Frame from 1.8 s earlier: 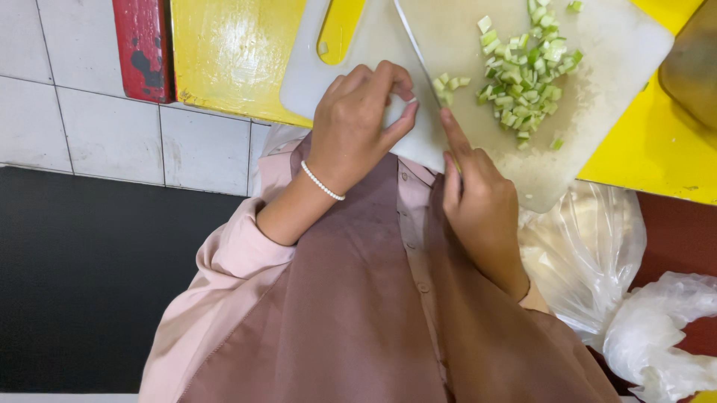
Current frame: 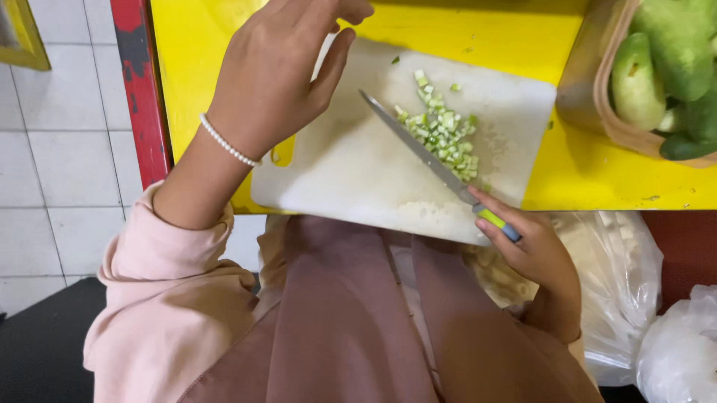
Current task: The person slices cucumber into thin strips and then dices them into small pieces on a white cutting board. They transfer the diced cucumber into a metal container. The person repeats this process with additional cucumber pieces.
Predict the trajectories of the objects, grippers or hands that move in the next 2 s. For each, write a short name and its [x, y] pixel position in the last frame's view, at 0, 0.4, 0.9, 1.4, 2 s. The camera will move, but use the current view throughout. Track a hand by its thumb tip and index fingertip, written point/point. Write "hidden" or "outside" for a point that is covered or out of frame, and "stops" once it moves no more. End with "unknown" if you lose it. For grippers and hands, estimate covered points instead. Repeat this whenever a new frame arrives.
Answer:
kitchen knife with green and grey handle: [439, 168] [459, 164] [479, 149] [506, 130] [439, 146]
long cucumber slice: hidden outside outside outside [359, 168]
left hand: [341, 32]/[360, 14] outside outside outside [371, 199]/[360, 182]
right hand: [481, 226]/[471, 191] [517, 203]/[497, 170] [534, 194]/[520, 154] [546, 190]/[542, 143] [468, 217]/[470, 219]

